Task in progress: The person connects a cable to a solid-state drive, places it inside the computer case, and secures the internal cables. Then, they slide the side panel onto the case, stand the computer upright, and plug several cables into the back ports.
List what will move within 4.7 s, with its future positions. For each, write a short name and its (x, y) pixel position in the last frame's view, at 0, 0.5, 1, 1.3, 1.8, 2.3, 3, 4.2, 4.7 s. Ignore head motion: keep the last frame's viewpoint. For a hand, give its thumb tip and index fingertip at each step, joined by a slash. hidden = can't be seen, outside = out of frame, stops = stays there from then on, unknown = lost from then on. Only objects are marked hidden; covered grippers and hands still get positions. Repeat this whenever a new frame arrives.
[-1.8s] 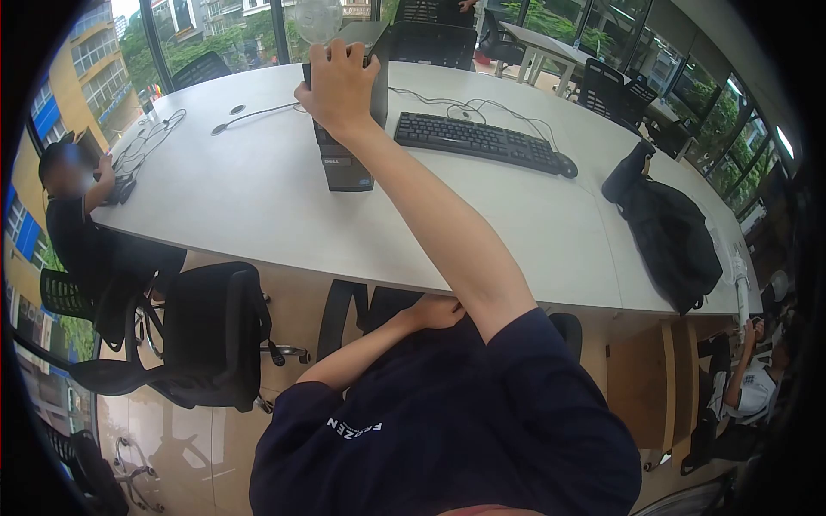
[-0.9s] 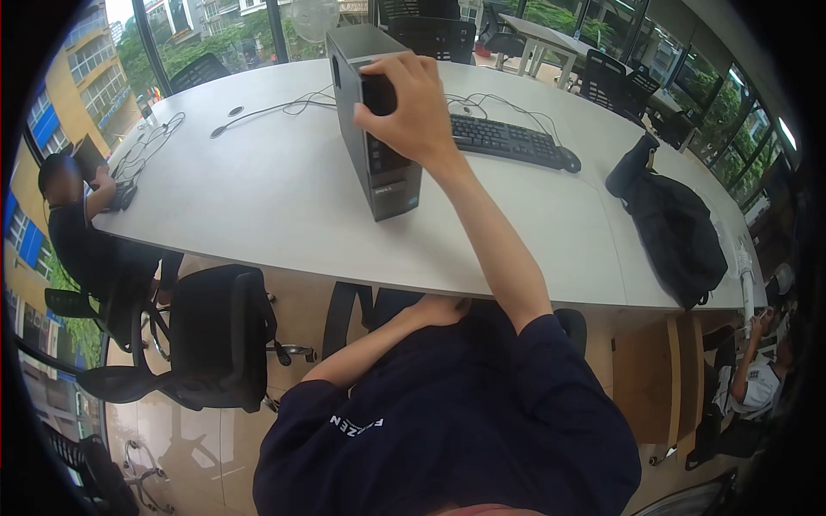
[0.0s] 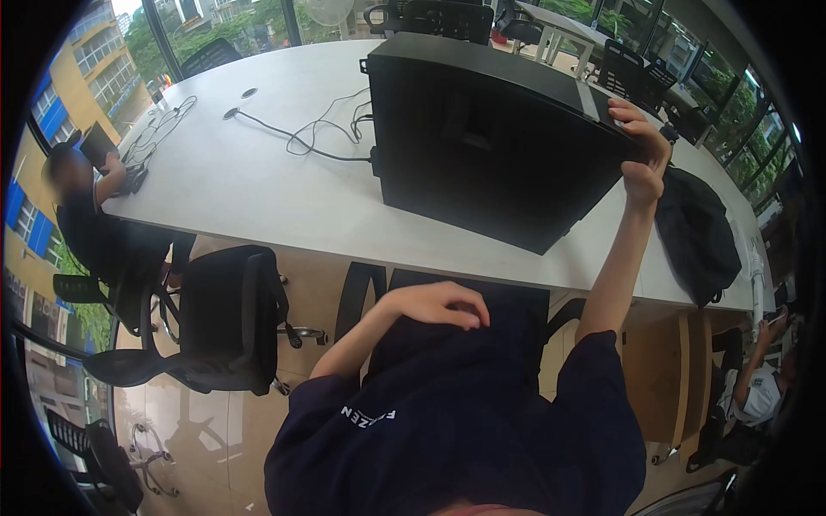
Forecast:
left hand: (473, 311)/(479, 313) (371, 164)/(374, 155) (377, 168)/(375, 156) (377, 184)/(380, 178) (378, 185)/(378, 188) (377, 188)/(377, 191) (377, 190)/(378, 189) (375, 190)/(377, 181) (374, 191)/(377, 181)
right hand: (625, 170)/(620, 124) (639, 124)/(621, 108) (410, 99)/(423, 39) (417, 125)/(411, 48) (415, 120)/(413, 45) stops

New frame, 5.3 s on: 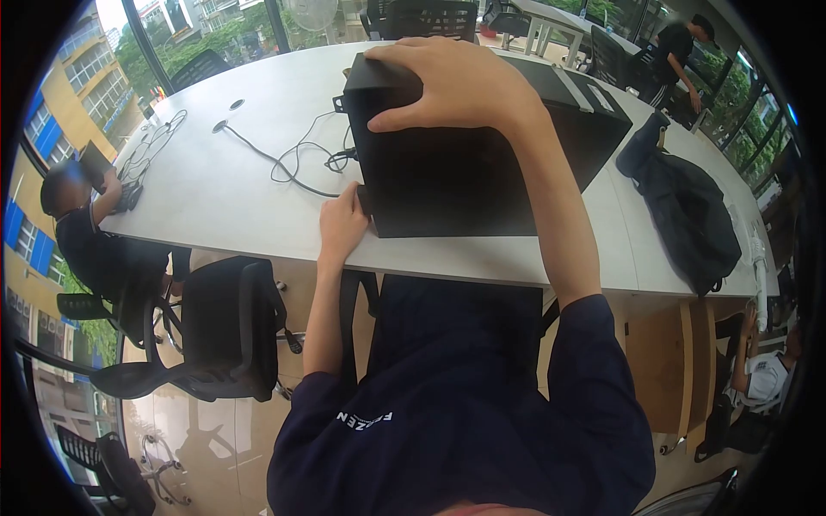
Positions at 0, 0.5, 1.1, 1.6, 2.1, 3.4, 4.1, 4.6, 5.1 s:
thick black power cable: (284, 169) (284, 168) (284, 166) (281, 166) (264, 179) (272, 175) stops
left hand: (358, 197)/(363, 191) (358, 191)/(362, 192) (355, 190)/(359, 188) (356, 189)/(359, 188) (319, 192)/(322, 197) (354, 145)/(361, 142) (352, 148)/(349, 136) stops

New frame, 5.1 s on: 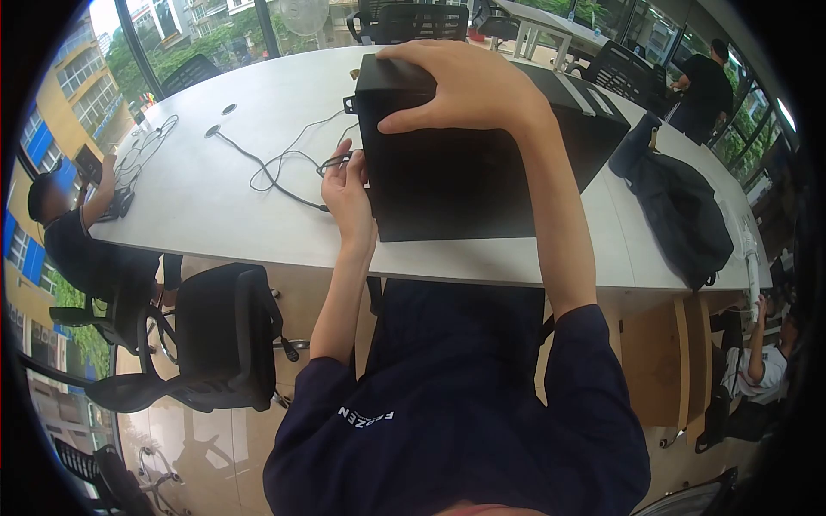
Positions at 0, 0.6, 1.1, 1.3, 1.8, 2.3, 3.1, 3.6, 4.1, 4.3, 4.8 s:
left hand: (356, 152)/(350, 139) (355, 150)/(356, 141) (360, 147)/(358, 137) (359, 148)/(355, 138) (358, 148)/(351, 137) (338, 148)/(345, 142) (342, 148)/(346, 149) (357, 156)/(362, 157) (337, 202)/(313, 193) (365, 196)/(347, 164) (403, 199)/(362, 160)
right hand: (391, 128)/(391, 53) (392, 131)/(392, 56) (392, 131)/(392, 56) (391, 131)/(391, 57) (391, 130)/(391, 56) (392, 130)/(392, 56) (390, 130)/(391, 57) (391, 129)/(391, 56) (392, 129)/(392, 53) (392, 128)/(394, 58) (548, 130)/(556, 92)

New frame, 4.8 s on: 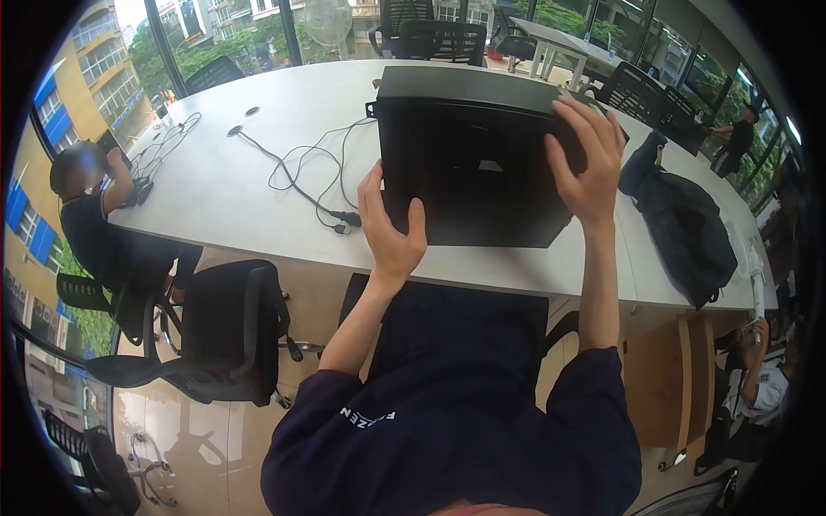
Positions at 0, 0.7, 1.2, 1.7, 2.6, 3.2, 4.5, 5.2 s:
black metal side panel: (479, 174) (479, 174) (479, 174) (479, 174) (485, 174) (485, 177) (496, 256) (491, 272)
left hand: (416, 200)/(380, 162) (419, 203)/(380, 162) (416, 209)/(377, 165) (437, 192)/(382, 154) (475, 167)/(473, 101) (473, 166)/(473, 98) (399, 268)/(373, 217) (388, 313)/(400, 270)
right hand: (550, 140)/(557, 104) (497, 141)/(520, 96) (494, 146)/(522, 96) (493, 148)/(522, 96) (502, 126)/(524, 95) (503, 131)/(525, 96) (600, 279)/(636, 280) (587, 281)/(603, 273)

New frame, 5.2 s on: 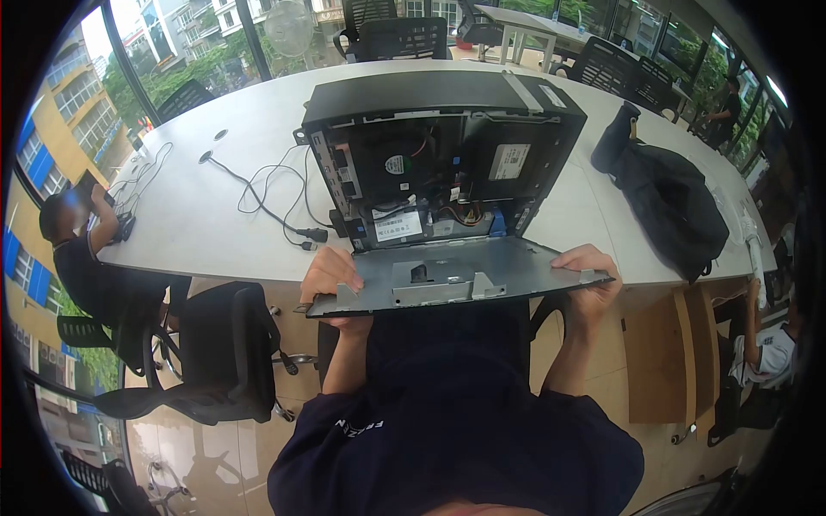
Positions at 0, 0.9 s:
black metal side panel: (452, 276) (449, 303)
left hand: (333, 335)/(349, 288) (341, 377)/(344, 318)
right hand: (554, 276)/(570, 266) (595, 319)/(566, 314)

